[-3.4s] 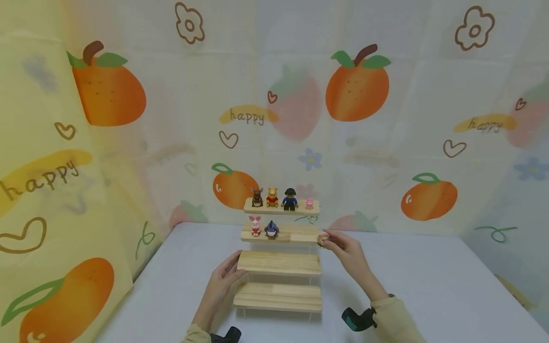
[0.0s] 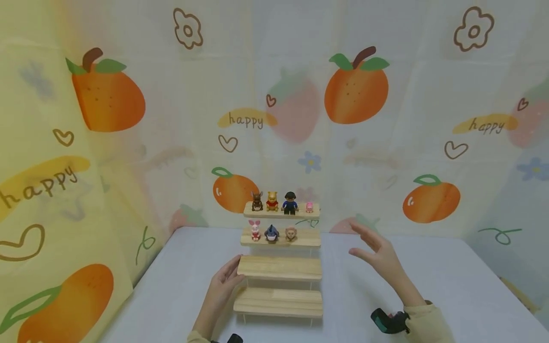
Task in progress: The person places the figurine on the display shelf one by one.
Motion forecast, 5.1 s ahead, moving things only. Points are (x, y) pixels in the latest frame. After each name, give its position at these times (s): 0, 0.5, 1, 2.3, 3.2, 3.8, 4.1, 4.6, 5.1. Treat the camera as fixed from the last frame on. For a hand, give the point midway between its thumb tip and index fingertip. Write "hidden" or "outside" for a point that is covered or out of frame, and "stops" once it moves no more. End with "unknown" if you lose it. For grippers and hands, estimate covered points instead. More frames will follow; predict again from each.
dark pink bear figurine: (396, 318) (396, 318) (396, 318) (394, 320) (372, 273) (346, 248) (330, 242) (316, 237) (312, 235)
right hand: (345, 236) (370, 257) (379, 279) (384, 313) (366, 268) (345, 244) (327, 236) (311, 231) (309, 229)

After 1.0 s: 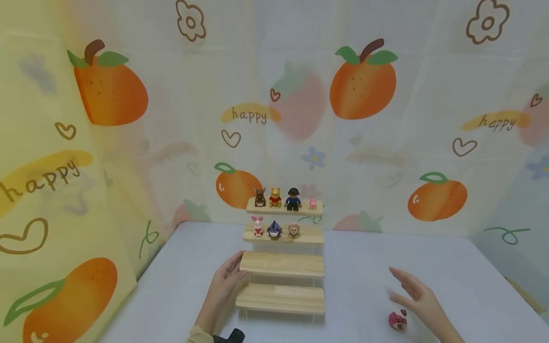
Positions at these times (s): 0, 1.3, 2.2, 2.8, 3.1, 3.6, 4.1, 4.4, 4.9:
dark pink bear figurine: (398, 320) (397, 320) (376, 272) (350, 246) (333, 240) (319, 235) (316, 233) stops
right hand: (383, 277) (387, 311) (370, 266) (348, 241) (330, 234) (314, 228) (312, 226) stops

